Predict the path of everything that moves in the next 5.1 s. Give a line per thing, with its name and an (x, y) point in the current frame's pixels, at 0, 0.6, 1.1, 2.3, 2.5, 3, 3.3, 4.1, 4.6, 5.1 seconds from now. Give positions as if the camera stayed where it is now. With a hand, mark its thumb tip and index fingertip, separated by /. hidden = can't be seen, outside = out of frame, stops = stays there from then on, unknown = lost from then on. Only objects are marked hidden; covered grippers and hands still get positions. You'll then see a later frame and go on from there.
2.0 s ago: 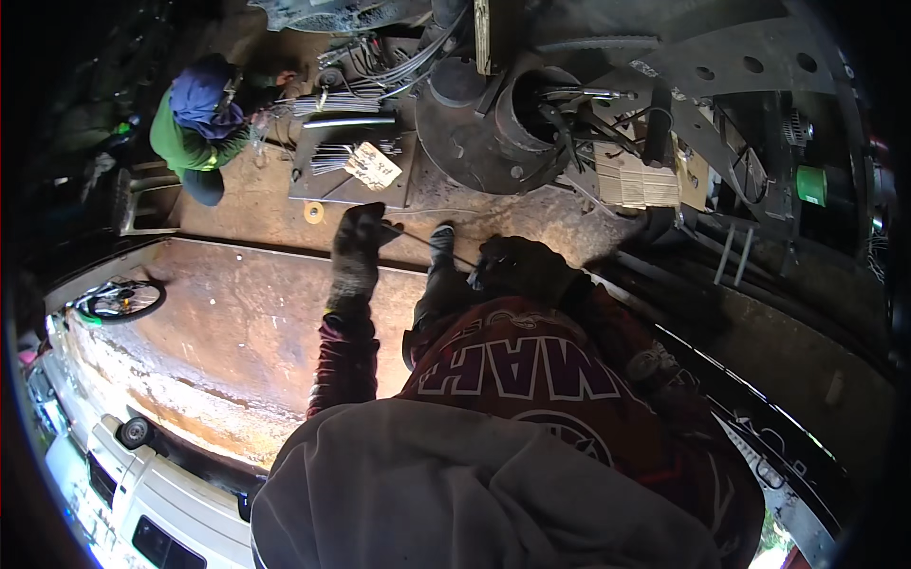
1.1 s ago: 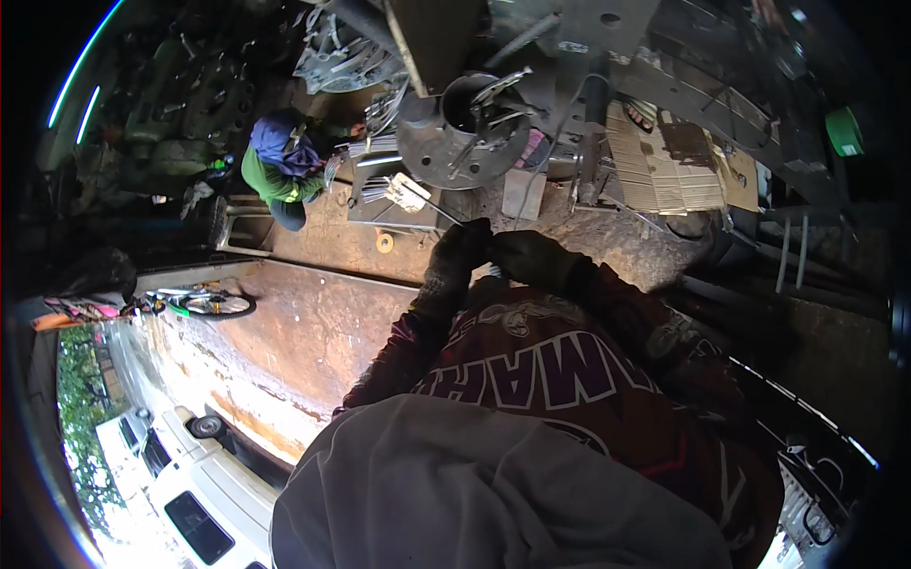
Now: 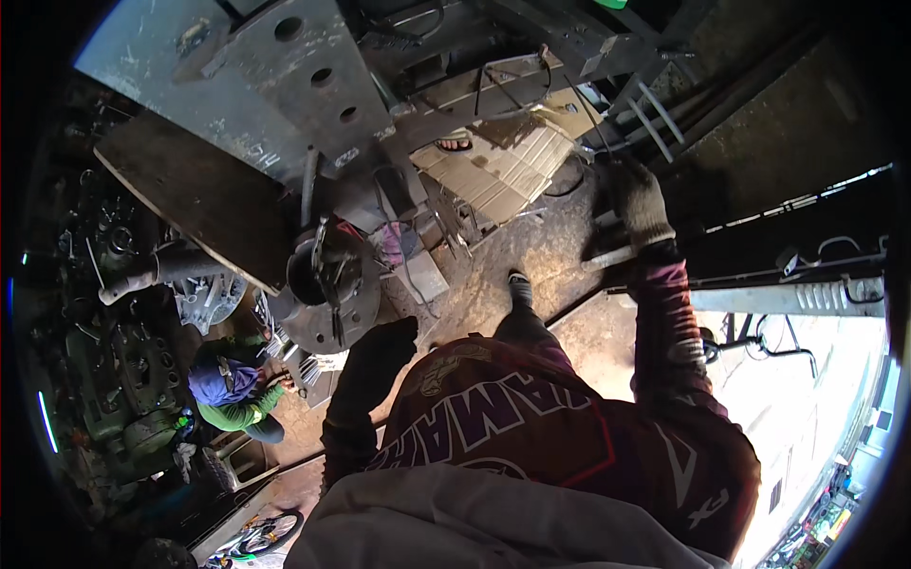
thin metal rod: (588, 114) (558, 90) (556, 86) (544, 77) (541, 76) hidden hidden (557, 92) stops
left hand: (407, 351)/(411, 325) (457, 293)/(452, 275) (492, 206)/(488, 185) (465, 80)/(449, 77) (463, 73)/(448, 65) (557, 133)/(549, 127) (535, 168)/(531, 172) (550, 141)/(546, 111) (525, 129)/(521, 103) (478, 122)/(474, 97)
right hand: (612, 179)/(598, 157) (589, 132)/(574, 115) (581, 132)/(573, 129) (526, 92)/(519, 98) (534, 96)/(519, 99) (528, 178)/(525, 153) (550, 183)/(541, 174) (575, 127)/(565, 130) (569, 126)/(559, 122) (571, 120)/(558, 116)

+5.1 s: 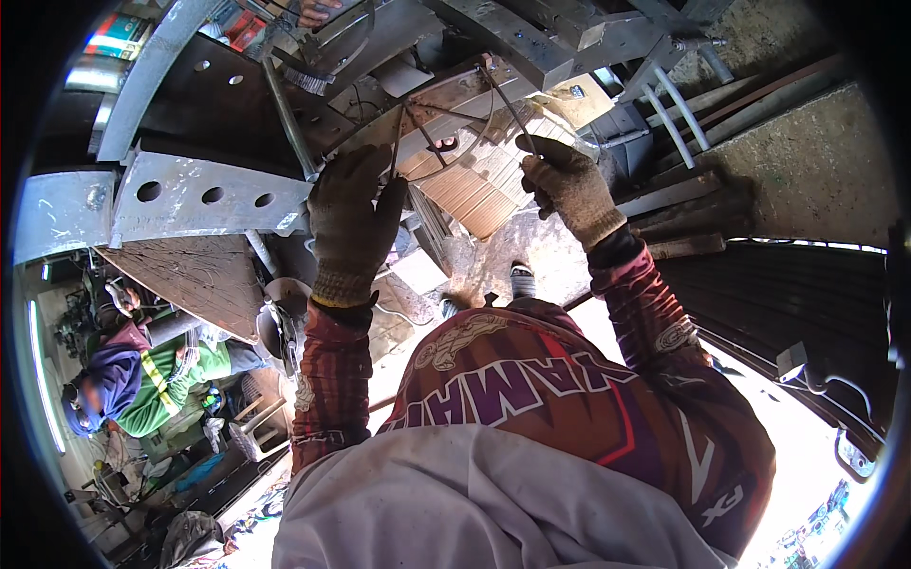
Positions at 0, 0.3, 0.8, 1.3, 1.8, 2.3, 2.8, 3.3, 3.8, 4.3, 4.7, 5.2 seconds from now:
thin metal rod: (510, 107) (509, 104) (504, 97) (504, 106) (501, 100) (500, 89) (497, 89) (496, 87) (450, 170) (342, 315) (338, 381) (320, 394)
left hand: (399, 184)/(390, 153) (386, 181)/(376, 151) (362, 132)/(356, 115) (373, 125)/(369, 116) (376, 127)/(375, 114) (378, 124)/(372, 120) (377, 128)/(376, 121) (382, 126)/(378, 115) (396, 226)/(379, 198) (325, 360)/(325, 336) (318, 422)/(330, 394) (309, 399)/(294, 386)
right hand: (528, 159)/(517, 147) (534, 151)/(517, 148) (526, 126)/(507, 119) (538, 121)/(467, 128) (504, 130)/(472, 125) (489, 115)/(478, 104) (508, 108)/(485, 109) (500, 107)/(477, 107) (515, 161)/(436, 197) (379, 211)/(367, 289) (371, 354)/(361, 355) (351, 409)/(348, 399)

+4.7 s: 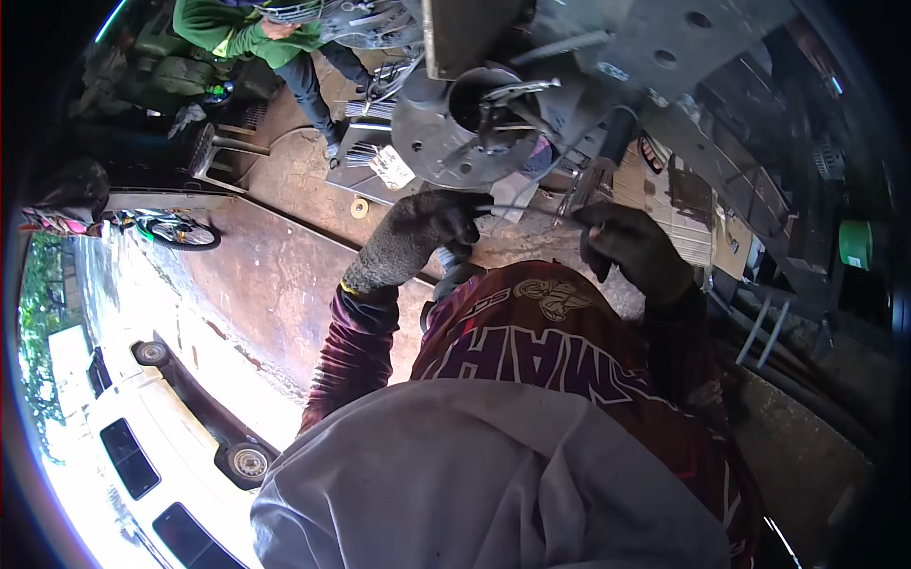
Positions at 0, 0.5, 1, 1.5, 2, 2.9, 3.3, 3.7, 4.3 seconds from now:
thin metal rod: (527, 211) (421, 186) (400, 147) (409, 141) (418, 137) (435, 130) hidden hidden hidden
left hand: (457, 216)/(484, 205) (395, 177)/(401, 150) (403, 182)/(414, 162) (396, 186)/(406, 156) (391, 151)/(406, 137) (397, 144)/(410, 129) (393, 141)/(402, 129) (397, 145)/(406, 130) (401, 141)/(411, 133)
right hand: (594, 235)/(570, 220) (445, 234)/(443, 222) (398, 225)/(405, 219) (414, 184)/(412, 183) (419, 139)/(412, 150) (421, 145)/(425, 146) (423, 146)/(427, 145) (415, 139)/(422, 137) (418, 135)/(425, 134)

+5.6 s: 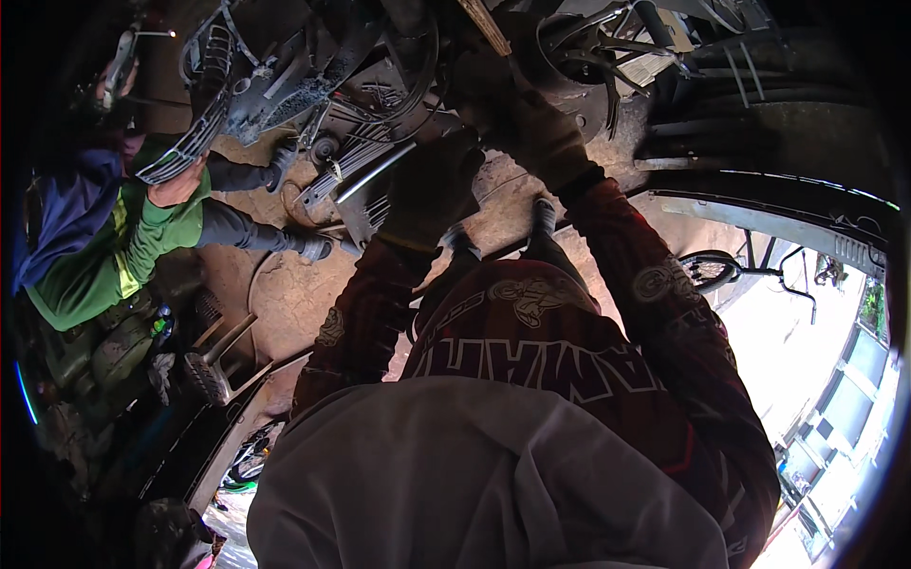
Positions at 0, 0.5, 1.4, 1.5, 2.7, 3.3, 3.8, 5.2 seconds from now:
left hand: (482, 158)/(478, 137) (465, 144)/(476, 138) (443, 136)/(461, 144) (443, 135)/(461, 144) (430, 111)/(418, 108) (410, 107)/(415, 120) (418, 107)/(411, 92) (431, 174)/(424, 154)
right hand: (488, 132)/(498, 102) (489, 135)/(489, 107) (474, 144)/(510, 58) (474, 143)/(511, 58) (447, 109)/(507, 55) (455, 110)/(503, 57) (459, 103)/(490, 74) (503, 177)/(494, 176)

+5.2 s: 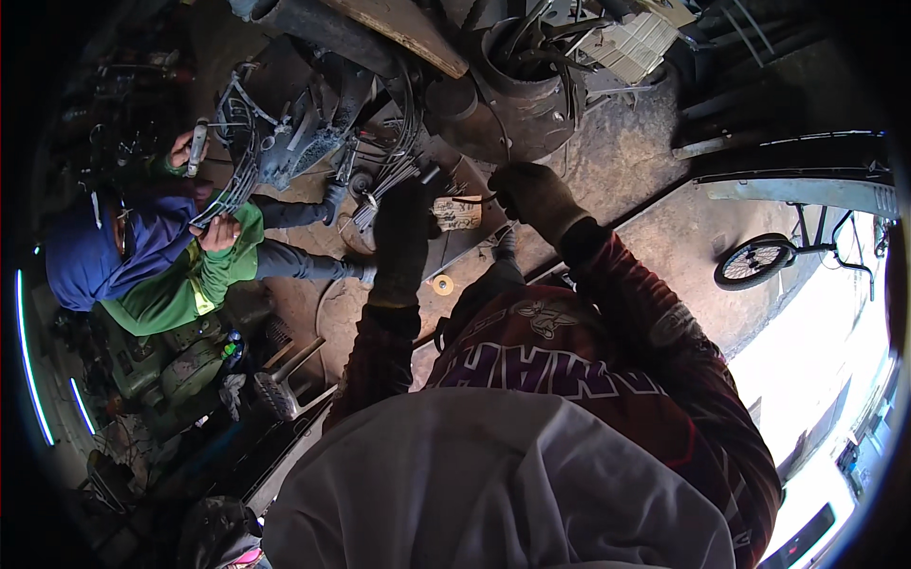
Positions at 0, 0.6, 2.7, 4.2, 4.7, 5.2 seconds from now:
left hand: (432, 193)/(426, 176) (480, 185)/(473, 156) (458, 162)/(457, 148) (439, 138)/(437, 132) (447, 145)/(444, 124) (454, 155)/(450, 146)
right hand: (500, 186)/(495, 187) (481, 164)/(486, 169) (481, 143)/(483, 97) (452, 143)/(472, 95) (459, 143)/(469, 75) (462, 146)/(473, 81)

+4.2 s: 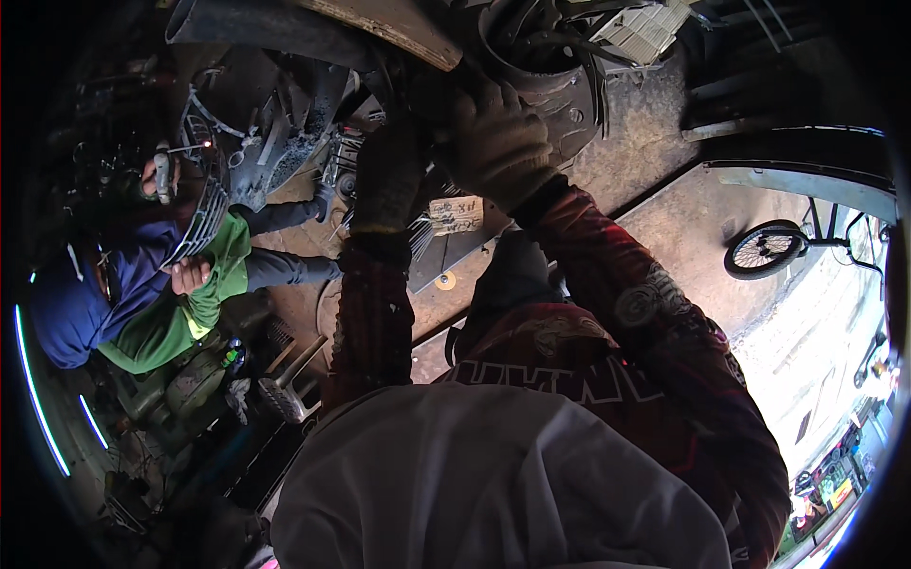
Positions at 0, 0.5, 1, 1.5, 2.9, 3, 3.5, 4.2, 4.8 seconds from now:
thin metal rod: hidden hidden hidden hidden hidden hidden hidden (490, 123) (502, 155)
left hand: (425, 139)/(423, 132) (436, 146)/(431, 121) (445, 159)/(439, 148) (429, 154)/(428, 132) (416, 159)/(404, 140) (414, 156)/(408, 140) (415, 99)/(421, 56) (419, 167)/(431, 165) (485, 180)/(479, 168)
right hand: (442, 146)/(462, 87) (450, 146)/(457, 63) (453, 149)/(463, 70) (442, 137)/(452, 68) (438, 134)/(454, 70) (432, 133)/(455, 66) (441, 116)/(459, 69) (518, 170)/(536, 115) (522, 207)/(522, 171)

